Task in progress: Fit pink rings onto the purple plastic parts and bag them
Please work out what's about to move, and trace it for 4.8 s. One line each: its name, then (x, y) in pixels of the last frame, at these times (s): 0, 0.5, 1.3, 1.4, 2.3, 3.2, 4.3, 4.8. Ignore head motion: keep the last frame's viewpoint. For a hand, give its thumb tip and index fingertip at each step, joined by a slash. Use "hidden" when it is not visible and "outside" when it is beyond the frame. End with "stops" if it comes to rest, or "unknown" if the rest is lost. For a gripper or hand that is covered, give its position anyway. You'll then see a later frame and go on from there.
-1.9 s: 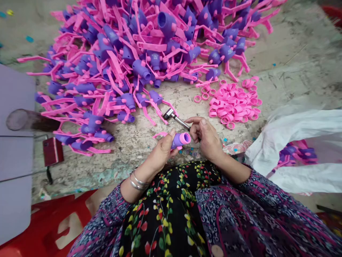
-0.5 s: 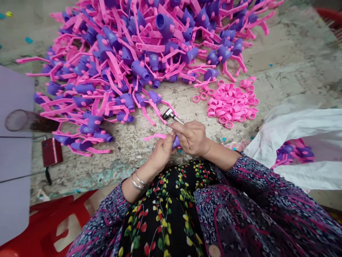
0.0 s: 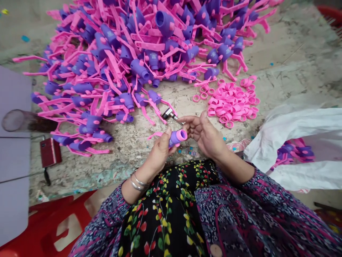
purple plastic part with pink arms: (175, 137) (176, 137) (178, 142) (178, 142) (177, 139) (186, 152) (227, 128) hidden
left hand: (170, 127)/(173, 144) (167, 128)/(171, 142) (175, 131)/(176, 146) (174, 131)/(174, 146) (171, 131)/(173, 143) (183, 139)/(182, 150) (200, 141)/(201, 140) (151, 107)/(155, 105)
right hand: (208, 109)/(178, 122) (192, 130)/(185, 134) (184, 135)/(172, 125) (182, 135)/(170, 125) (197, 127)/(186, 132) (196, 116)/(174, 124) (225, 127)/(217, 122) unknown

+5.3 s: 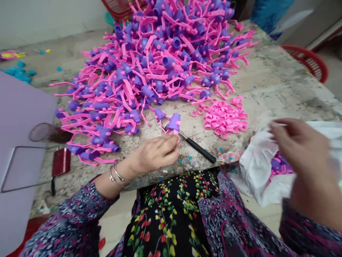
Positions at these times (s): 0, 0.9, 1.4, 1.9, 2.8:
purple plastic part with pink arms: (174, 124) (192, 134) (180, 133) (164, 144) (170, 142)
left hand: (173, 151)/(179, 152) (183, 149)/(196, 139) (175, 148)/(182, 136) (164, 152)/(163, 140) (166, 151)/(166, 136)
right hand: (253, 124)/(252, 124) (191, 140)/(191, 127) (182, 150)/(181, 127) (167, 165)/(165, 142) (169, 146)/(164, 138)

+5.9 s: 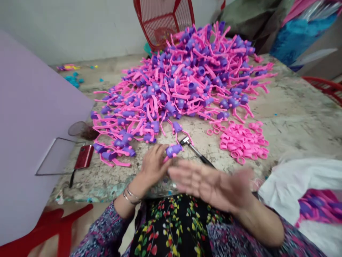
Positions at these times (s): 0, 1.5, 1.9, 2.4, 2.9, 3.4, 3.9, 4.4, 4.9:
purple plastic part with pink arms: (173, 151) (175, 167) (154, 192) (89, 229) (161, 171) (192, 161) (196, 152) (190, 145) (184, 145)
pink plastic ring: (210, 132) (210, 132) (210, 132) (210, 132) (210, 132) (210, 132) (210, 132) (206, 138) (198, 155)
small bent purple plastic piece: hidden hidden (175, 176) (108, 178) (113, 185) stops
left hand: (171, 158)/(169, 148) (174, 163)/(171, 170) (147, 184)/(159, 186) (75, 231)/(111, 208) (153, 171)/(160, 177) (190, 161)/(194, 159) (197, 152)/(195, 163) (194, 146)/(193, 155) (199, 156)/(194, 152)
right hand: (224, 153)/(182, 162) (177, 175)/(174, 159) (179, 177)/(178, 179) (117, 179)/(107, 182) (162, 179)/(161, 165) (195, 168)/(195, 160) (221, 145)/(220, 143) (204, 139)/(205, 136) (197, 161)/(195, 152)

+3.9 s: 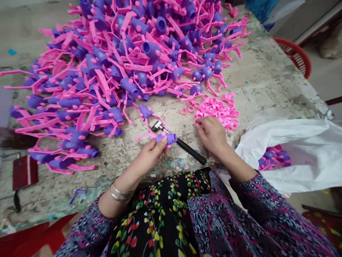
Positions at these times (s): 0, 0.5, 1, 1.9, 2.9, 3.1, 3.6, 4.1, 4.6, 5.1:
purple plastic part with pink arms: (167, 138) (159, 132) (149, 134) (152, 141) (160, 148) stops
pink plastic ring: (184, 111) (179, 119) (169, 142) (175, 145) (176, 145) (175, 145) (173, 144) stops
left hand: (168, 138)/(168, 150) (162, 132)/(165, 142) (168, 143)/(164, 140) (152, 141)/(163, 147) (161, 149)/(164, 159) (163, 149)/(164, 158) (163, 148)/(161, 156) (164, 147)/(161, 157) (163, 148)/(156, 155) (164, 148)/(159, 149)
right hand: (195, 124)/(194, 122) (177, 121)/(178, 117) (167, 150)/(164, 139) (176, 153)/(175, 140) (177, 150)/(176, 139) (177, 148)/(175, 139) (173, 149)/(172, 140) (172, 150)/(171, 142) (171, 150)/(169, 144) (169, 149)/(167, 141)

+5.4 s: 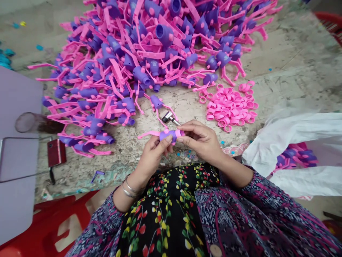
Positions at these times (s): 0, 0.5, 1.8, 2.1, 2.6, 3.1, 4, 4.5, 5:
purple plastic part with pink arms: (168, 136) (171, 140) (173, 141) (174, 141) (174, 140) (182, 148) (181, 148) (315, 139) hidden
purple plastic part with pink arms: (156, 103) (156, 103) (156, 103) (156, 103) (156, 103) (156, 103) (156, 103) (156, 103) (162, 99)
pink plastic ring: (179, 134) (180, 139) (180, 140) (181, 138) (180, 138) (195, 150) (188, 151) hidden hidden
left hand: (171, 136)/(171, 145) (170, 139)/(174, 151) (170, 138)/(175, 148) (171, 137)/(176, 148) (171, 138)/(177, 149) (182, 147)/(178, 153) (179, 136)/(176, 148) (174, 124)/(176, 123) (161, 117)/(160, 106)
right hand: (178, 139)/(176, 131) (177, 146)/(177, 136) (185, 139)/(174, 133) (190, 135)/(176, 129) (184, 143)/(176, 130) (195, 112)/(173, 121) (190, 119)/(173, 126) (305, 117)/(282, 125) unknown

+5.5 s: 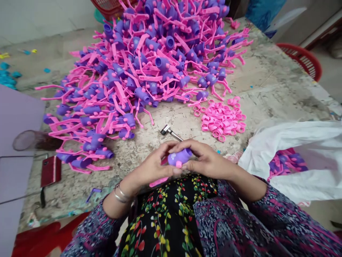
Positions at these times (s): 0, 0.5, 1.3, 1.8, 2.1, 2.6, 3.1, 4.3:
purple plastic part with pink arms: (180, 157) (174, 147) (175, 156) (174, 156) (174, 156) (175, 155) (176, 154) (173, 156)
pink plastic ring: (197, 113) (197, 111) (189, 145) (188, 147) (187, 149) (186, 150) (184, 149) (181, 154)
left hand: (181, 170)/(180, 145) (183, 158)/(178, 144) (180, 166)/(176, 153) (177, 164)/(175, 154) (175, 163)/(174, 154) (176, 161)/(171, 150) (175, 159)/(166, 152) (177, 162)/(166, 157)
right hand: (180, 167)/(173, 153) (195, 116)/(195, 118) (194, 148)/(188, 139) (193, 146)/(186, 142) (190, 148)/(186, 144) (188, 149)/(185, 145) (185, 149)/(184, 145) (178, 161)/(176, 151)

